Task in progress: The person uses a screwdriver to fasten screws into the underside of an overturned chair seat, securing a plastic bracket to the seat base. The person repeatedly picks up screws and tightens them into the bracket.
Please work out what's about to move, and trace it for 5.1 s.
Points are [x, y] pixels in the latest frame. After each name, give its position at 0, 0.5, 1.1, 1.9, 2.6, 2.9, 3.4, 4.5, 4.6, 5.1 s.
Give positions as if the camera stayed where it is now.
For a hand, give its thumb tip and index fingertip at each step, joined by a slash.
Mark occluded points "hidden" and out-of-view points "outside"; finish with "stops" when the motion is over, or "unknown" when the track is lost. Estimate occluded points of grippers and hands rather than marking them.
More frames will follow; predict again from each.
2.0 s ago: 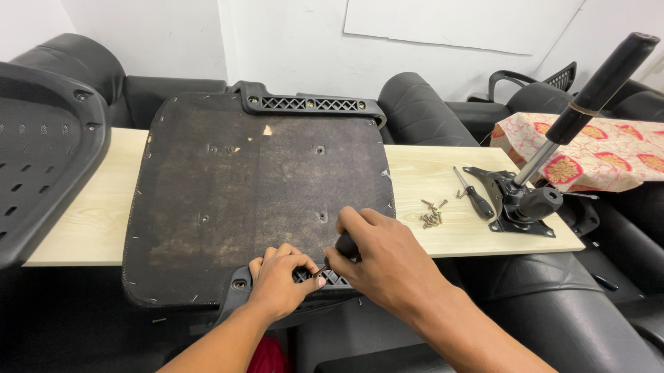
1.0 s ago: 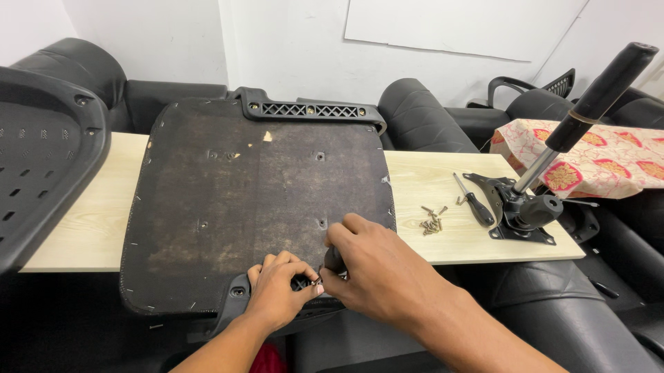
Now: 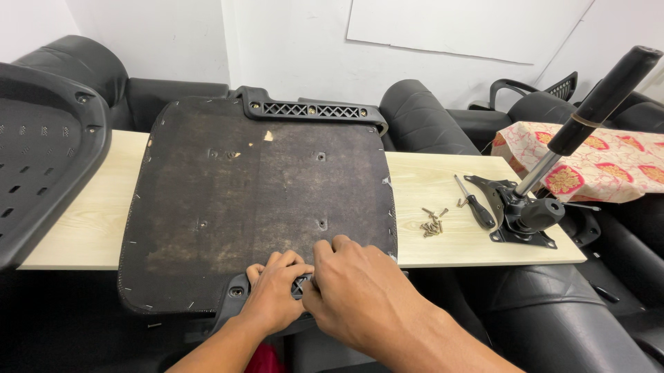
left hand: [311, 303]/[316, 276] [309, 298]/[317, 279] [316, 294]/[315, 284] [318, 297]/[311, 290] [317, 298]/[310, 287] stops
right hand: [314, 288]/[333, 279] [310, 288]/[335, 283] [317, 284]/[344, 282] [315, 283]/[342, 276] [324, 276]/[345, 277] [332, 282]/[351, 271] [322, 296]/[336, 276] [304, 276]/[316, 244] [313, 272]/[332, 255] [311, 279]/[340, 269]

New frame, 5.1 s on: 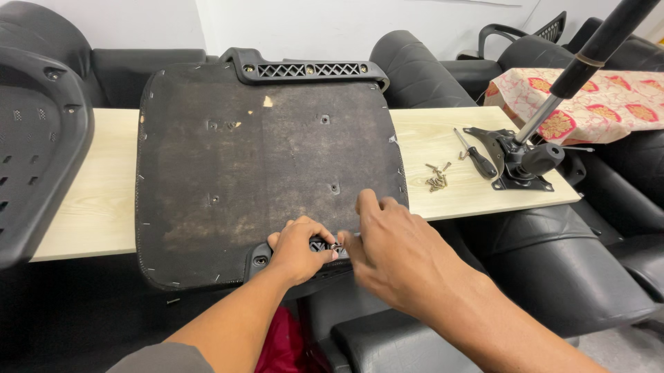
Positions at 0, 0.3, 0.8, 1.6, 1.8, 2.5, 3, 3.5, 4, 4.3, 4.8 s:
right hand: [346, 238]/[373, 226] [356, 232]/[382, 228] [364, 249]/[365, 227] [356, 235]/[381, 227] [348, 248]/[354, 221] [348, 234]/[371, 220] [356, 243]/[353, 210] [350, 237]/[361, 228] [357, 241]/[350, 209] [348, 237]/[352, 212] [346, 239]/[361, 211]

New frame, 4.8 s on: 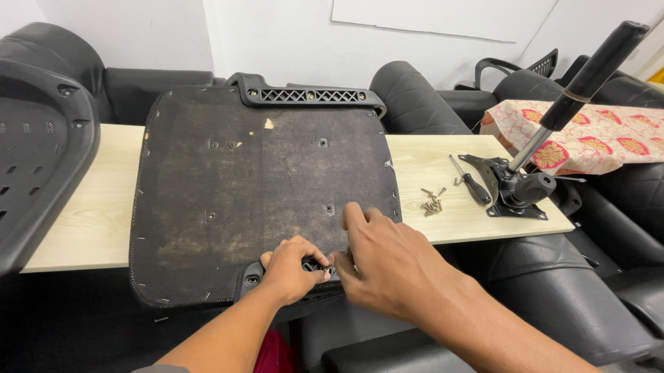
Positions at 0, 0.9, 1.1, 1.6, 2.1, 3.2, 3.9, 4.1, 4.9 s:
right hand: [339, 258]/[354, 232] [345, 249]/[363, 228] [345, 250]/[354, 223] [340, 256]/[342, 209] [344, 251]/[369, 237] [348, 255]/[344, 222] [339, 256]/[346, 235] [344, 258]/[366, 247] [343, 255]/[355, 243]

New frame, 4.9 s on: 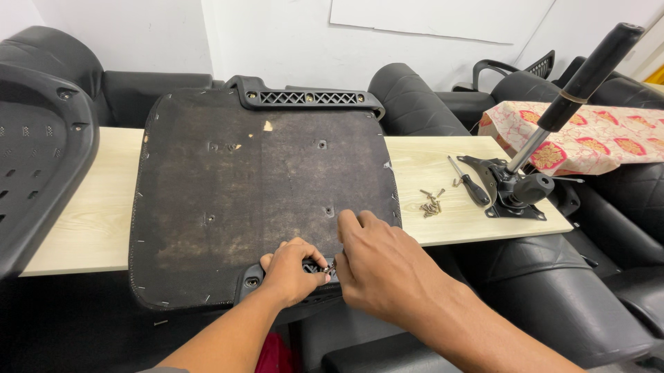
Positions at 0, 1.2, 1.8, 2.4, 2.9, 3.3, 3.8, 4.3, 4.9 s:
dark-handled screwdriver with reddish-brown collar: [335, 264] [342, 262] [343, 263] [334, 256] [334, 263] [344, 257] [347, 249] [351, 251] [344, 261]
right hand: [342, 257]/[354, 245] [348, 253]/[373, 248] [345, 244]/[355, 231] [340, 263]/[346, 253] [334, 258]/[358, 252] [336, 255]/[341, 230] [335, 255]/[356, 239] [342, 256]/[370, 252] [355, 270]/[354, 248]

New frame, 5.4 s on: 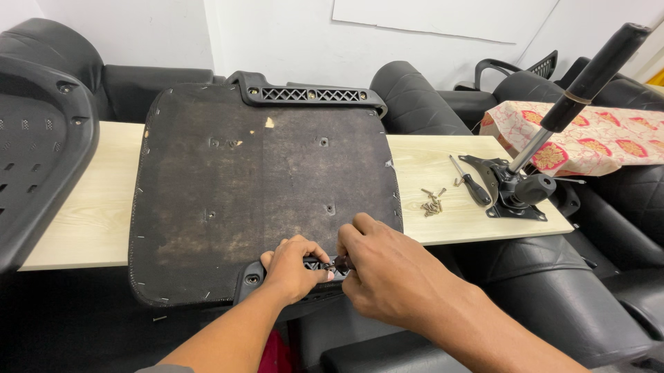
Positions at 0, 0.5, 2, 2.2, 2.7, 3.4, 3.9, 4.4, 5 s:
dark-handled screwdriver with reddish-brown collar: [343, 263] [338, 266] [351, 261] [352, 251] [349, 267] [350, 261] stops
right hand: [358, 274]/[353, 261] [352, 282]/[343, 268] [356, 274]/[355, 264] [343, 258]/[367, 250] [354, 280]/[358, 265] [354, 274]/[358, 259] [352, 270]/[356, 247] [334, 294]/[339, 273] [357, 264]/[359, 245]

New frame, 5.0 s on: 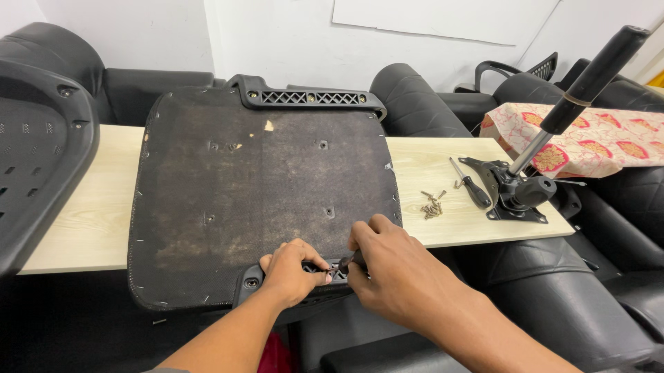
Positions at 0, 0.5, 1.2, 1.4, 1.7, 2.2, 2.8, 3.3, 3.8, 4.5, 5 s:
dark-handled screwdriver with reddish-brown collar: [351, 262] [351, 263] [341, 274] [339, 274] [340, 269] [344, 272] [342, 270] [347, 268] [348, 264] [343, 268] [341, 260]
right hand: [356, 267]/[359, 249] [352, 272]/[355, 258] [363, 291]/[360, 275] [356, 290]/[356, 275] [346, 281]/[363, 276] [357, 284]/[361, 273] [343, 280]/[353, 271] [353, 278]/[356, 268] [349, 259]/[378, 268] [349, 280]/[349, 267] [344, 259]/[365, 261]

